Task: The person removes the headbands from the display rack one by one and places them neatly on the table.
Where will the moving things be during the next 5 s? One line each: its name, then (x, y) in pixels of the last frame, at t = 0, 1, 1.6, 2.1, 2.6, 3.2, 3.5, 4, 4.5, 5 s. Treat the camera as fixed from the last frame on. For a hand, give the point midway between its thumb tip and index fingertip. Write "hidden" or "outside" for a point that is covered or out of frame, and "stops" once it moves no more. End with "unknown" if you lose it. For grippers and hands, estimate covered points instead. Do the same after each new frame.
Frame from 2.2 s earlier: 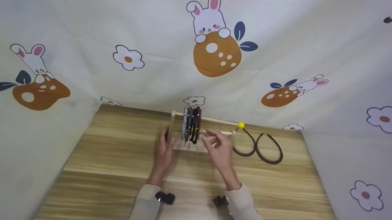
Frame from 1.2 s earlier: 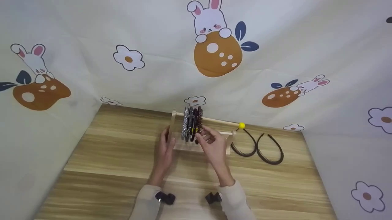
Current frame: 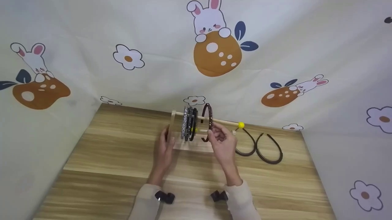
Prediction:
reddish-brown beaded headband: (208, 122) (219, 119) (227, 117) (234, 116) (239, 115) (246, 115) (248, 116) (252, 117) (255, 121) (261, 127)
right hand: (208, 129) (222, 126) (230, 124) (237, 124) (242, 125) (249, 125) (250, 126) (253, 129) (254, 133) (258, 140)

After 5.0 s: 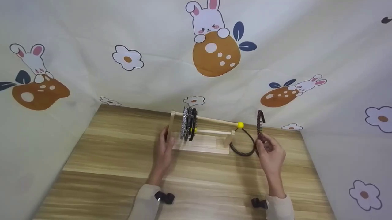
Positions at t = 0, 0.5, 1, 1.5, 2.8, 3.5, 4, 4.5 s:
reddish-brown beaded headband: (260, 127) (262, 130) (260, 137) (269, 138) (287, 145) (297, 149) (301, 152) (301, 155)
right hand: (258, 139) (260, 142) (261, 150) (269, 156) (286, 164) (298, 167) (302, 170) (303, 172)

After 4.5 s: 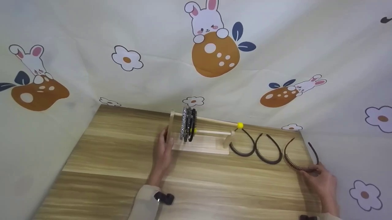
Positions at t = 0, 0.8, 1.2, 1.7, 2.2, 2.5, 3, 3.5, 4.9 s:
right hand: (303, 172) (300, 172) (299, 172) (299, 168) (295, 162) (285, 156) (267, 151) (254, 148) (219, 144)

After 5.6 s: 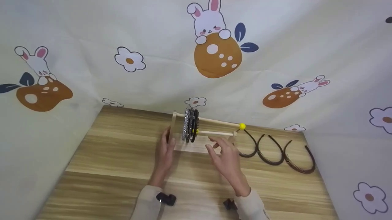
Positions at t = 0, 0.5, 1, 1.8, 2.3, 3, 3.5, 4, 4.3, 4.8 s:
black toothed headband: (196, 126) (196, 126) (196, 126) (197, 125) (199, 124) (204, 121) (207, 120) (213, 119) (215, 118) (222, 118)
right hand: (205, 143) (199, 138) (193, 133) (193, 134) (196, 133) (201, 130) (206, 128) (212, 127) (215, 126) (221, 126)

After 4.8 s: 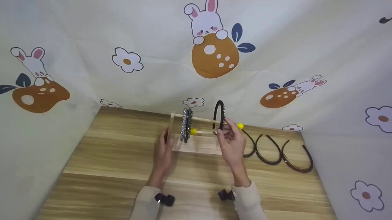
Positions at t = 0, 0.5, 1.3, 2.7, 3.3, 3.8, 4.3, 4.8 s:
black toothed headband: (220, 118) (226, 117) (238, 117) (251, 122) (257, 126) (257, 129) (259, 133) (260, 138)
right hand: (219, 126) (225, 125) (238, 124) (249, 131) (256, 135) (257, 141) (258, 149) (261, 156)

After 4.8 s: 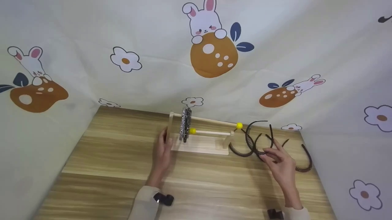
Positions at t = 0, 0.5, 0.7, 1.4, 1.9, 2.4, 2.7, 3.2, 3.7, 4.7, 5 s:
black toothed headband: (259, 137) (256, 144) (253, 149) (246, 165) (243, 173) (242, 176) stops
right hand: (260, 155) (259, 163) (257, 167) (253, 181) (250, 189) (250, 190) (250, 191) (249, 190) (248, 174) (227, 158) (220, 155)

